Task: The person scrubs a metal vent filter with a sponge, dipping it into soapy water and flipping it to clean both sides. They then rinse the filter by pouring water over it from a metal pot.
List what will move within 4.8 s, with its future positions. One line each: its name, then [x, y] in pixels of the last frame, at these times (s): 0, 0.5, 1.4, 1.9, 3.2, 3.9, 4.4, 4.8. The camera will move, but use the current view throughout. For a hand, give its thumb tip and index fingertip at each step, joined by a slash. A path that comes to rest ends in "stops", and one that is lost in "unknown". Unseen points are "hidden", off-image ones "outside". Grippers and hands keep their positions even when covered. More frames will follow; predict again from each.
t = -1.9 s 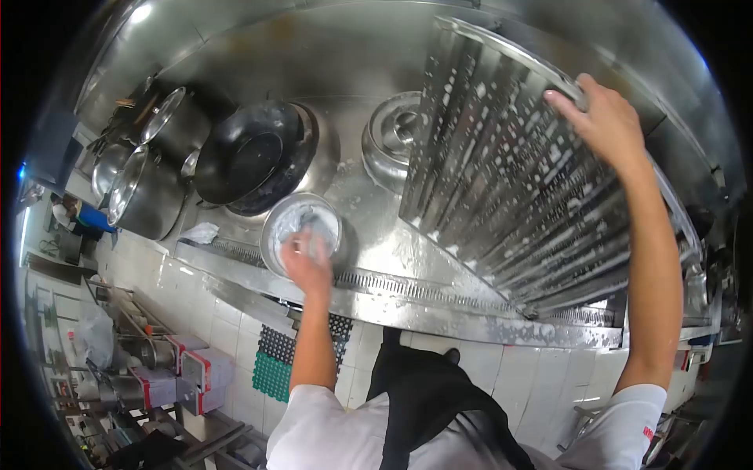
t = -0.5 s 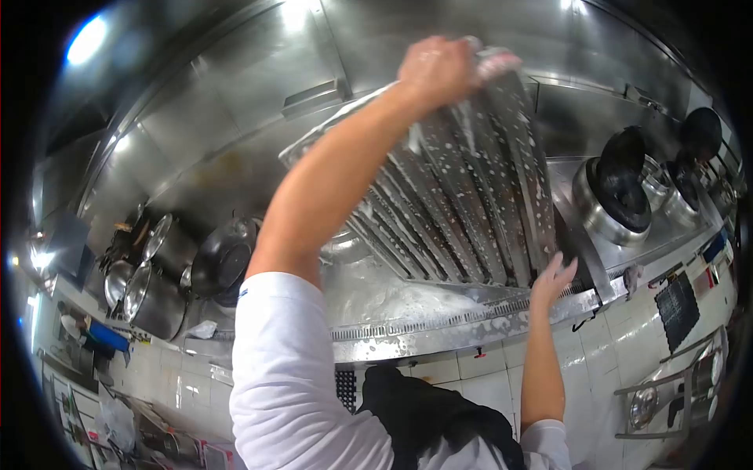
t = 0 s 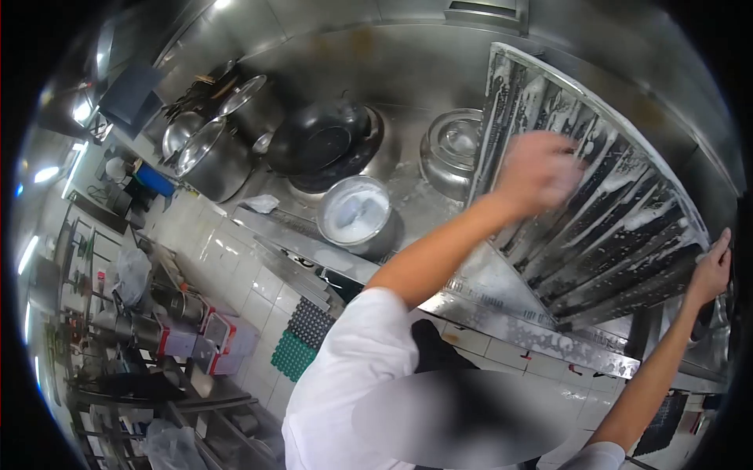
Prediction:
slatted metal vent filter: [582, 206] [575, 196] [594, 211] [578, 206] [556, 203] [580, 202] [580, 200] [577, 196]
soapy green sponge: [567, 168] [357, 227] [715, 277] [558, 83] [486, 112] [560, 102] [556, 107] [478, 252]
left hand: [572, 178]/[570, 166] [365, 220]/[368, 205] [710, 263]/[711, 246] [554, 67]/[549, 67] [486, 129]/[507, 112] [543, 119]/[561, 112] [542, 126]/[559, 119] [475, 260]/[485, 259]
right hand: [723, 231]/[718, 240] [708, 214]/[707, 227] [702, 280]/[699, 269] [655, 142]/[657, 153] [602, 108]/[605, 127] [647, 130]/[646, 151] [646, 138]/[647, 150] [643, 143]/[645, 154]

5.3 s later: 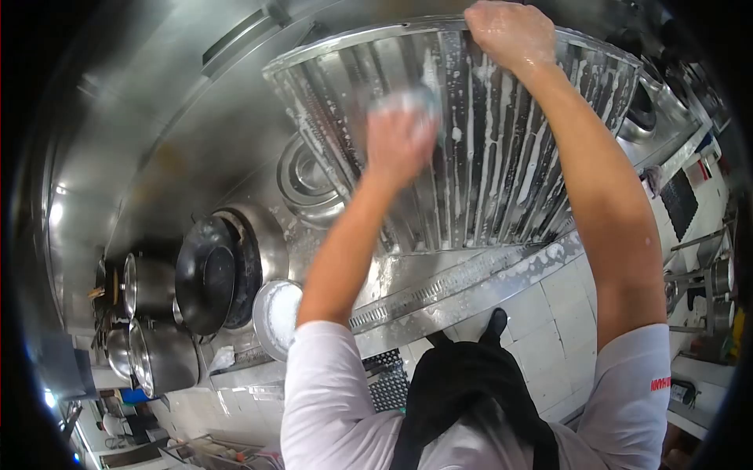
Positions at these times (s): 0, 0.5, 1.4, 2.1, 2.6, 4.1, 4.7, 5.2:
slatted metal vent filter: [456, 141] [462, 138] [479, 136] [467, 141] [475, 150] [458, 158] [511, 124] [527, 139]
soapy green sponge: [409, 112] [433, 87] [509, 78] [268, 309] [278, 140] [303, 102] [381, 237] [341, 168]
left hand: [427, 144]/[436, 127] [440, 123]/[468, 104] [501, 119]/[529, 101] [271, 308]/[264, 301] [276, 154]/[254, 139] [308, 111]/[297, 86] [390, 242]/[379, 236] [354, 169]/[345, 172]
right hand: [475, 19]/[487, 30] [481, 9]/[492, 25] [552, 24]/[551, 29] [510, 6]/[537, 28] [392, 29]/[443, 16] [351, 42]/[410, 27] [369, 55]/[405, 33] [368, 58]/[415, 41]

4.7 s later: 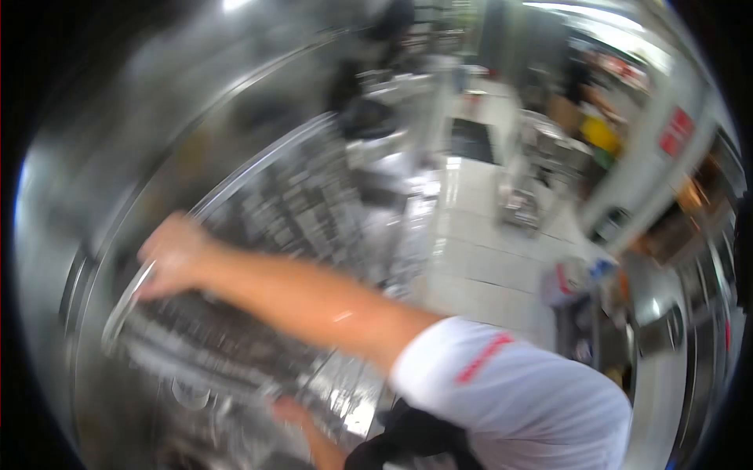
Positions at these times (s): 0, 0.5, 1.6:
slatted metal vent filter: [253, 270] [277, 263] [233, 325]
soapy green sponge: [272, 397] [196, 374] outside
left hand: [280, 395]/[270, 397] [204, 369]/[201, 374] outside

